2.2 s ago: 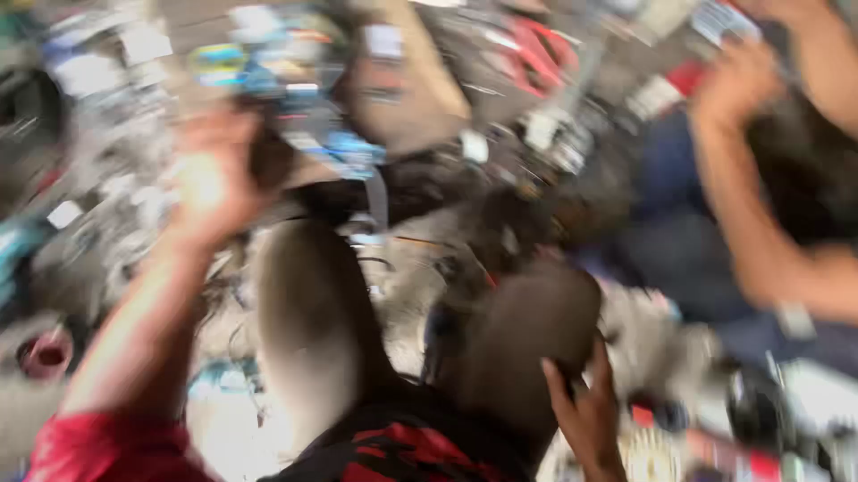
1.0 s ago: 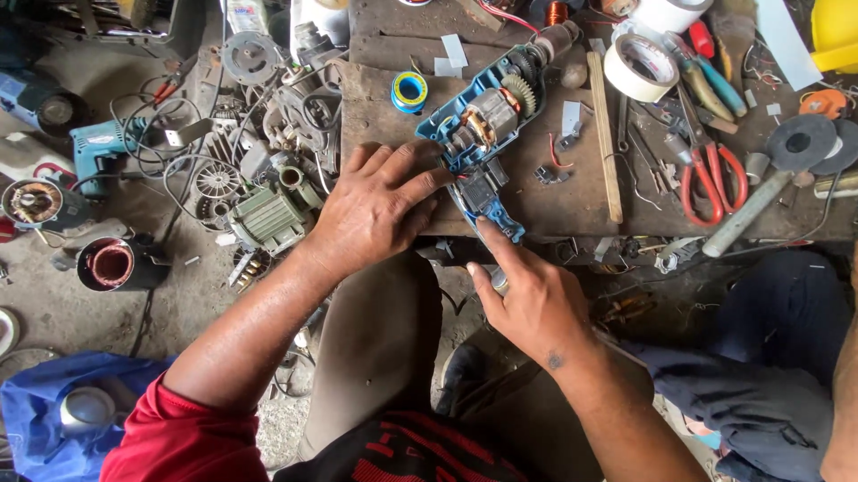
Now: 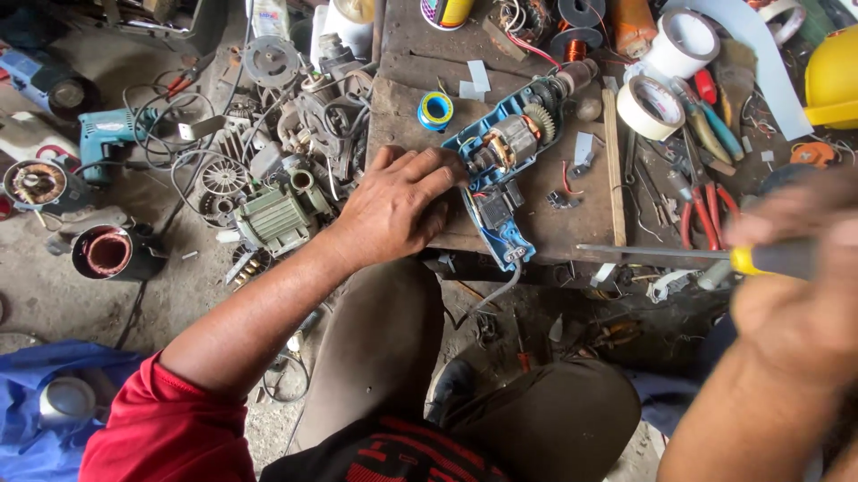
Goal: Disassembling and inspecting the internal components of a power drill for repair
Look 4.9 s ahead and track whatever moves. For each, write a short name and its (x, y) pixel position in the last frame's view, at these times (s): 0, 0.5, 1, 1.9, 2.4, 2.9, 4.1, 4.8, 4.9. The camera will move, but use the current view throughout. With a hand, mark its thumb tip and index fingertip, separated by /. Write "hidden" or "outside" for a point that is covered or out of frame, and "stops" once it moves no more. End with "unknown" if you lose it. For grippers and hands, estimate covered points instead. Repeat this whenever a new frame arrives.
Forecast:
yellow and grey screwdriver: (737, 258) (703, 267) (628, 228) (630, 268) (639, 268) (640, 243) (825, 201) (719, 151) (713, 149)
left hand: (437, 213)/(461, 182) (445, 200)/(464, 181) (434, 218)/(471, 190) (457, 219)/(483, 199) (450, 211)/(467, 189) (446, 210)/(458, 163) (431, 210)/(455, 168) (442, 186)/(449, 173) (450, 189)/(458, 175)
right hand: (845, 229)/(766, 221) (716, 218)/(625, 259) (618, 171)/(570, 220) (623, 216)/(571, 257) (631, 208)/(577, 260) (640, 183)/(578, 237) (784, 161)/(773, 215) (712, 184)/(718, 166) (686, 177)/(697, 165)

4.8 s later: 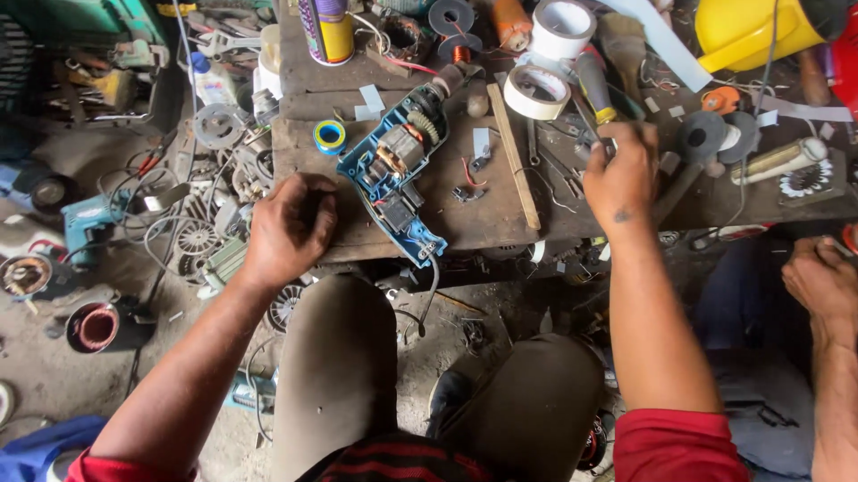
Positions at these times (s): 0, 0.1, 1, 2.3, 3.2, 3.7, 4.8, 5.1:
left hand: (326, 204)/(328, 191) (334, 205)/(337, 191) (332, 203)/(333, 192) (373, 229)/(372, 212) (367, 227)/(370, 212) (368, 222)/(370, 206) (374, 226)/(374, 211) (372, 232)/(374, 216)
right hand: (600, 149)/(599, 132) (575, 148)/(580, 135) (506, 242)/(498, 238) (406, 233)/(406, 232) (397, 236)/(394, 238) (394, 230)/(389, 229) (398, 236)/(391, 211) (405, 249)/(396, 228)

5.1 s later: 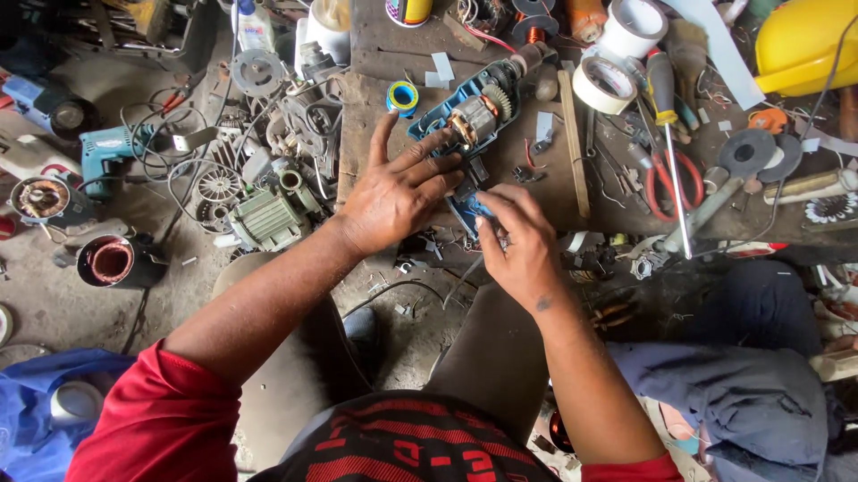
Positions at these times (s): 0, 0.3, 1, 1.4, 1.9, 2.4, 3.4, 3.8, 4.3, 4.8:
small black carbon brush holder: (540, 146) (540, 146) (540, 146) (540, 146) (542, 143) (486, 125) (478, 103) (441, 116) hidden hidden
left hand: (459, 193)/(459, 179) (456, 187)/(458, 177) (401, 123)/(408, 99) (424, 115)/(431, 110) (422, 115)/(436, 100) (433, 105)/(435, 95) (431, 115)/(430, 110) (434, 117)/(432, 116) (413, 135)/(415, 128) (425, 133)/(418, 134)
right hand: (481, 216)/(477, 194) (475, 217)/(467, 205) (498, 219)/(484, 203) (598, 162)/(591, 147) (550, 148)/(538, 137) (486, 131)/(479, 110) (482, 114)/(481, 93) (441, 120)/(433, 104) (442, 124)/(443, 120) (430, 131)/(424, 120)

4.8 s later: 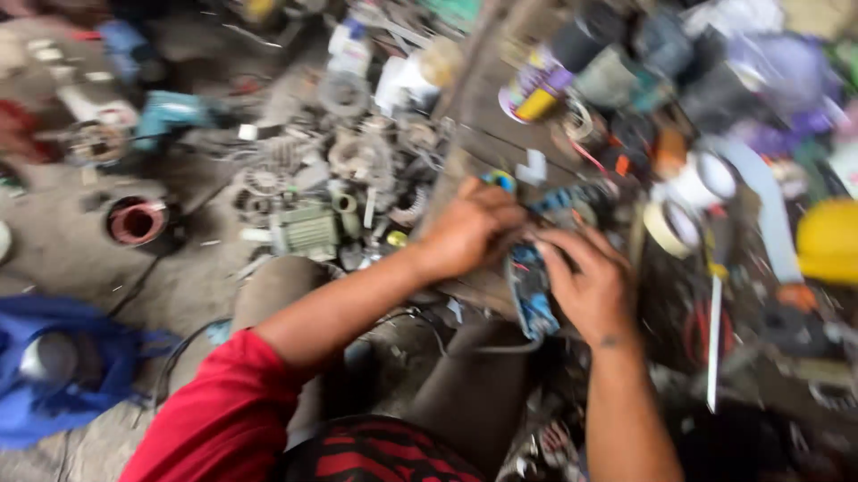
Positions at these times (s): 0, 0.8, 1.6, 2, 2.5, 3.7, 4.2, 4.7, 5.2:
left hand: (526, 236)/(517, 233) (543, 234)/(536, 229) (541, 233)/(532, 229) (544, 229)/(544, 217) (545, 232)/(543, 215) (541, 237)/(538, 224) (539, 243)/(534, 231) (538, 236)/(536, 224) (539, 237)/(536, 217)
right hand: (537, 241)/(537, 232) (554, 238)/(554, 226) (555, 243)/(568, 231) (551, 240)/(557, 227) (556, 246)/(564, 232) (565, 247)/(555, 245) (554, 243)/(549, 223) (553, 238)/(549, 214) (553, 238)/(548, 216)

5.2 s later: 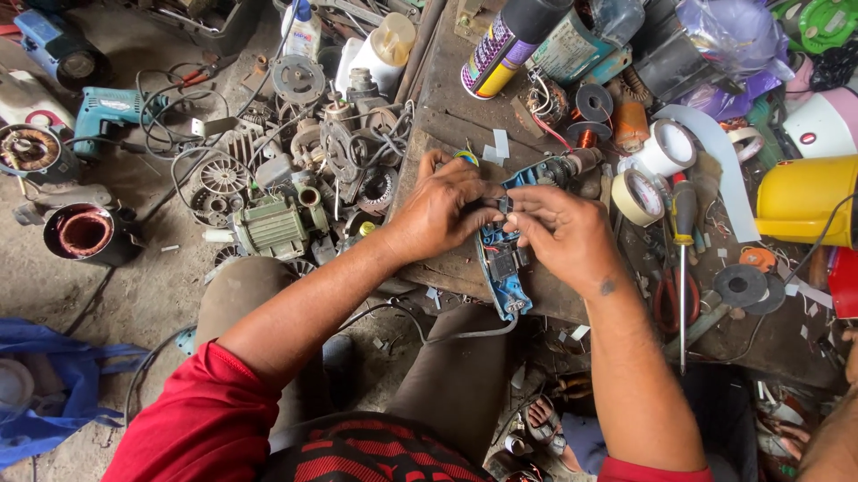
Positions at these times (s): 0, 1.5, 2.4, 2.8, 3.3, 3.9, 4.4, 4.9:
small black carbon brush holder: (503, 205) (491, 201) (487, 190) (492, 195) (499, 193) (497, 194) (479, 192) (478, 195)
left hand: (499, 219)/(494, 199) (479, 206)/(474, 195) (487, 199)/(484, 177) (492, 202)/(490, 184) (490, 198)/(482, 179) (484, 196)/(477, 191) (481, 198)/(470, 193) (480, 192)/(470, 190)
right hand: (513, 219)/(505, 197) (509, 205)/(498, 197) (495, 206)/(489, 177) (509, 202)/(505, 192) (512, 199)/(509, 188) (509, 202)/(503, 192) (487, 199)/(477, 194) (489, 206)/(487, 195)

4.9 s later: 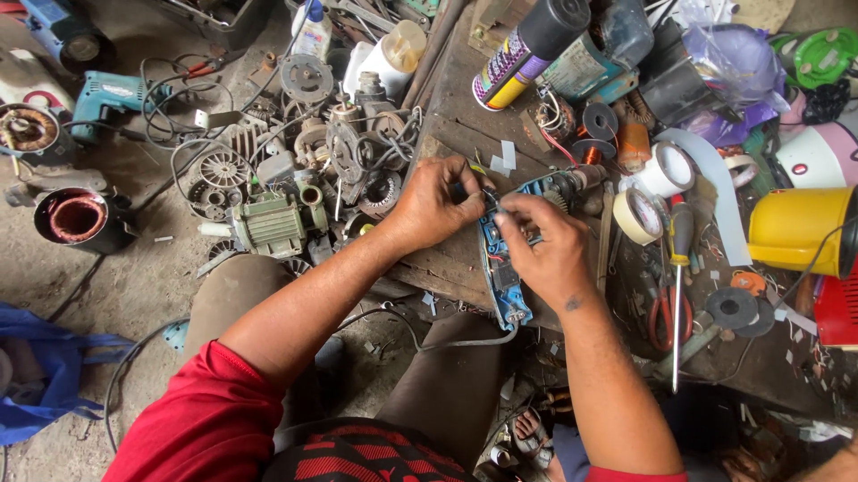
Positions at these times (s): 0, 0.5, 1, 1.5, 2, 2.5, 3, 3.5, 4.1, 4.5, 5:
small black carbon brush holder: (492, 204) (497, 201) (491, 200) (492, 201) (505, 207) (504, 212) (510, 211) (508, 208) (505, 211) stops
left hand: (493, 201)/(484, 198) (488, 196)/(481, 193) (486, 194)/(481, 191) (493, 204)/(487, 198) (505, 206)/(503, 199) (496, 208)/(495, 200) (492, 207)/(500, 186) (470, 210)/(478, 190) (489, 237)/(480, 197) (488, 242)/(478, 199) (491, 244)/(484, 201)

